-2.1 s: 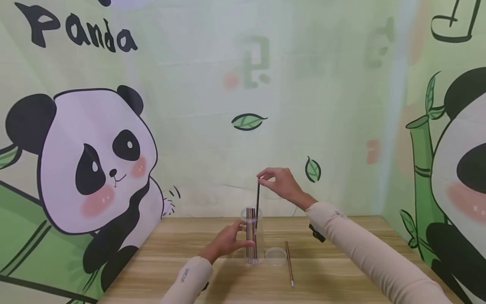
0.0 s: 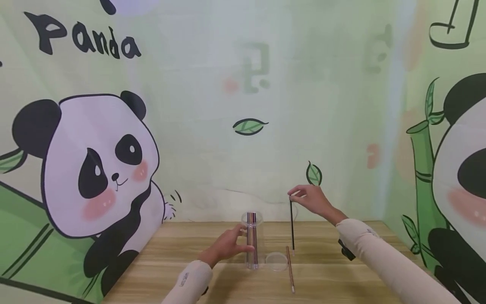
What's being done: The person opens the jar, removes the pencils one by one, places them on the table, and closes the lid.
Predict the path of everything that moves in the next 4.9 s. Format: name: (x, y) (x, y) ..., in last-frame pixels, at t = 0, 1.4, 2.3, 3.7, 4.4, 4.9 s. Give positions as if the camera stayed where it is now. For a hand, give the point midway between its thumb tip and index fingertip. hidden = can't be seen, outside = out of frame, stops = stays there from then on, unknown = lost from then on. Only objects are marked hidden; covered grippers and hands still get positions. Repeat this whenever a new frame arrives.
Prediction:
black striped pencil: (292, 223) (295, 262) (293, 267) stops
right hand: (283, 193) (284, 230) (283, 237) (259, 203) (248, 208) (246, 211)

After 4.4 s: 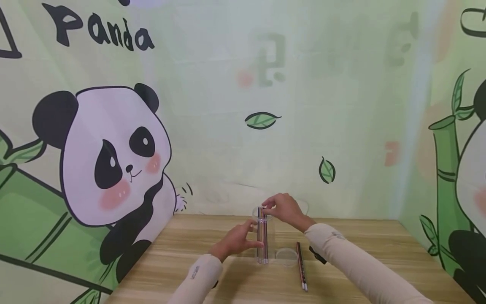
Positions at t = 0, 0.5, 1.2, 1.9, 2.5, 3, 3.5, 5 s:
yellow striped pencil: hidden hidden hidden hidden hidden hidden (262, 230) (276, 180)
left hand: (257, 228) (257, 227) (255, 219) (257, 214) stops
right hand: (258, 204) (257, 206) (258, 206) (259, 207) (259, 205) (258, 206) (260, 199) (275, 152)

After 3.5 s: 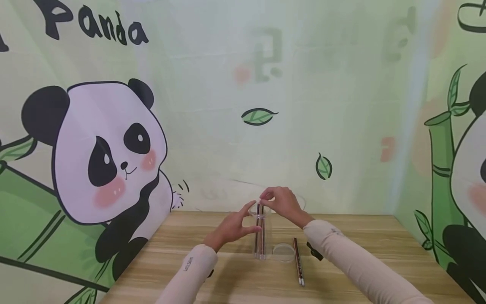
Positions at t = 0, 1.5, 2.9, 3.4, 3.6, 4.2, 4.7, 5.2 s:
yellow striped pencil: (259, 226) (273, 177) (305, 232) (305, 246) (305, 251) (302, 259) stops
right hand: (257, 196) (272, 149) (295, 197) (295, 210) (294, 216) (291, 227) (288, 230) (289, 231)

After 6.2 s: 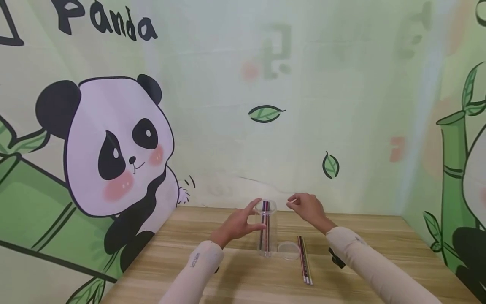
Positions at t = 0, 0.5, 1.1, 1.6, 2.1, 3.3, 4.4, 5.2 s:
blue striped pencil: hidden hidden hidden (263, 228) (263, 227) (270, 207) (284, 179) (303, 190)
right hand: (282, 199) (271, 192) (261, 198) (259, 199) (260, 200) (268, 179) (285, 153) (299, 163)

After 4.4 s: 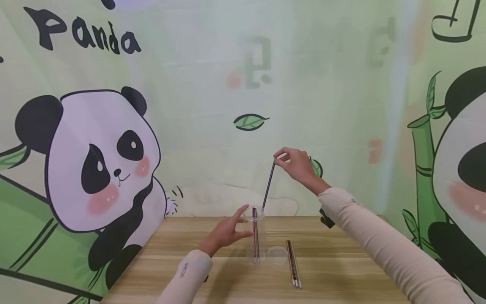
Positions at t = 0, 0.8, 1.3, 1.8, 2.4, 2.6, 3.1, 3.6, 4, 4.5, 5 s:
blue striped pencil: (269, 183) (287, 193) (303, 225) (303, 243) (300, 257) (299, 259) (298, 261) stops
right hand: (270, 159) (284, 168) (295, 195) (295, 211) (289, 224) (288, 228) (287, 231) (286, 233) (287, 233) (286, 222) (274, 206)

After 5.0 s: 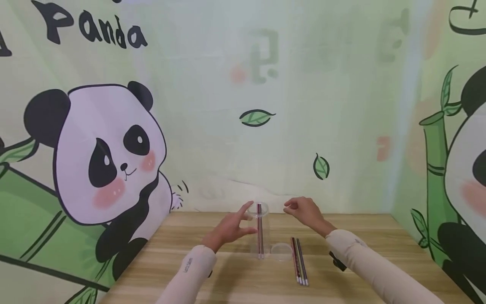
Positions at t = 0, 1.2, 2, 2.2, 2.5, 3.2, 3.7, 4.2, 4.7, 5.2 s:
red striped pencil: (261, 231) (261, 230) (260, 230) (260, 230) (259, 230) (262, 214) (264, 199) (272, 184) (278, 181) (293, 188)
right hand: (279, 204) (254, 201) (253, 202) (253, 202) (255, 200) (259, 185) (263, 173) (273, 160) (281, 157) (289, 161)

